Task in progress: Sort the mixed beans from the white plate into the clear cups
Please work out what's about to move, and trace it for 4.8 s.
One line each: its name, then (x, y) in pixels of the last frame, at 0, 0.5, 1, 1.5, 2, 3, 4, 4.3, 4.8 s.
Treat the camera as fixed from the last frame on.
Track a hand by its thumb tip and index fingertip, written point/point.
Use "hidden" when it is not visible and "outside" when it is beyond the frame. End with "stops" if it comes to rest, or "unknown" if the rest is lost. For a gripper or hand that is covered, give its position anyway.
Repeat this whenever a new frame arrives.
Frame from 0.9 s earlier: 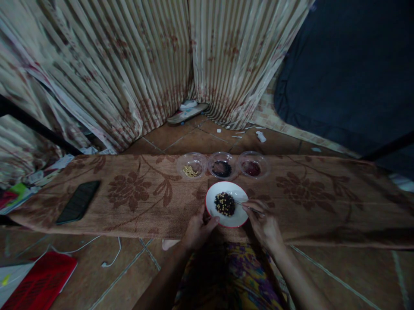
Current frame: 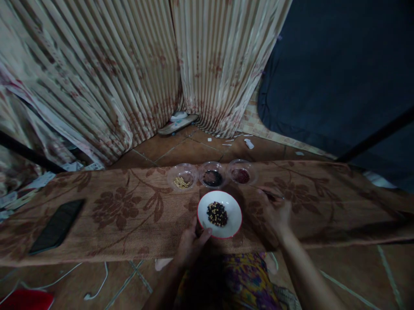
metal tweezers: (263, 192) (244, 216) (242, 217) (242, 217) (242, 217) (264, 177) (240, 214) stops
right hand: (260, 191)/(257, 190) (241, 217)/(238, 216) (239, 216)/(236, 217) (239, 217)/(236, 218) (238, 217)/(235, 218) (261, 176)/(258, 177) (237, 214)/(234, 213) stops

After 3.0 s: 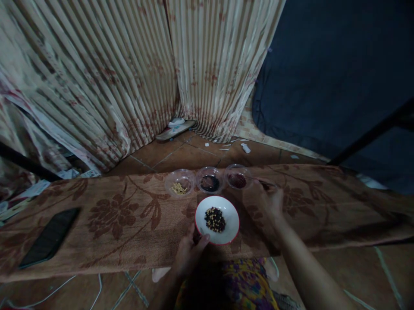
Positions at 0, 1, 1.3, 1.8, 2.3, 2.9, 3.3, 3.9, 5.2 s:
metal tweezers: (259, 182) (238, 219) (238, 220) (237, 221) (237, 221) (238, 222) (238, 222) (240, 223) (259, 185)
right hand: (257, 181)/(254, 181) (234, 219)/(231, 218) (234, 220)/(231, 218) (234, 221)/(230, 219) (235, 221)/(231, 220) (235, 222)/(231, 221) (235, 222)/(231, 221) (236, 224)/(232, 223) (256, 186)/(252, 184)

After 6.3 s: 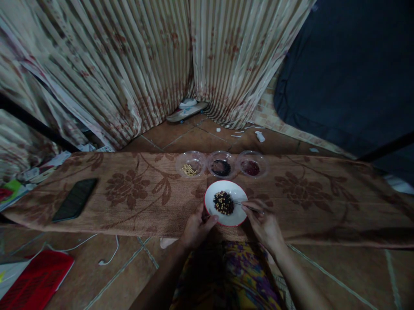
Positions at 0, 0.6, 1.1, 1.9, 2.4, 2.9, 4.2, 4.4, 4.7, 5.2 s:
metal tweezers: (248, 207) (248, 207) (253, 202) (250, 209) (250, 209) (251, 210) (251, 210) (250, 210) (250, 210) (268, 198)
right hand: (244, 207)/(241, 207) (245, 207)/(240, 207) (250, 203)/(246, 203) (248, 209)/(244, 210) (248, 210)/(243, 210) (248, 210)/(244, 210) (248, 211)/(244, 210) (249, 210)/(243, 211) (249, 210)/(244, 210) (264, 196)/(259, 195)

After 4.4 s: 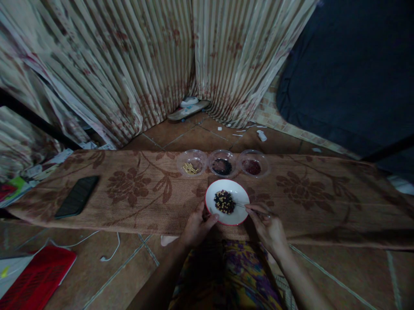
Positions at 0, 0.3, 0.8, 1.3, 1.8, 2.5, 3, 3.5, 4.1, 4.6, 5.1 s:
metal tweezers: (250, 209) (250, 209) (270, 197) (278, 178) (255, 213) (252, 212) (256, 211) (283, 180) (261, 203) (253, 209) (250, 208)
right hand: (249, 209)/(244, 210) (250, 209)/(245, 209) (265, 195)/(260, 194) (274, 178)/(270, 177) (252, 214)/(247, 210) (249, 212)/(244, 212) (254, 212)/(249, 210) (277, 178)/(272, 177) (258, 202)/(253, 200) (250, 209)/(245, 208) (248, 209)/(242, 208)

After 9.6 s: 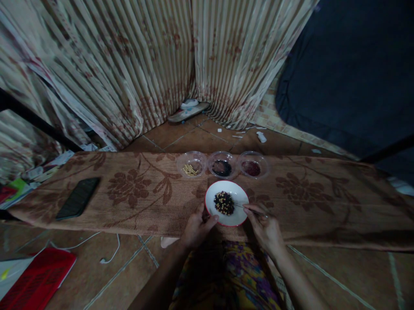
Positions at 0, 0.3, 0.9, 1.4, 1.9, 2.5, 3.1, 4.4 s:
metal tweezers: (249, 209) (249, 209) (248, 209) (249, 210) (249, 210) (249, 210) (282, 170) (249, 207)
right hand: (247, 209)/(242, 208) (247, 210)/(242, 209) (246, 210)/(242, 209) (246, 210)/(242, 210) (246, 210)/(242, 210) (247, 210)/(243, 211) (278, 170)/(274, 170) (246, 207)/(242, 206)

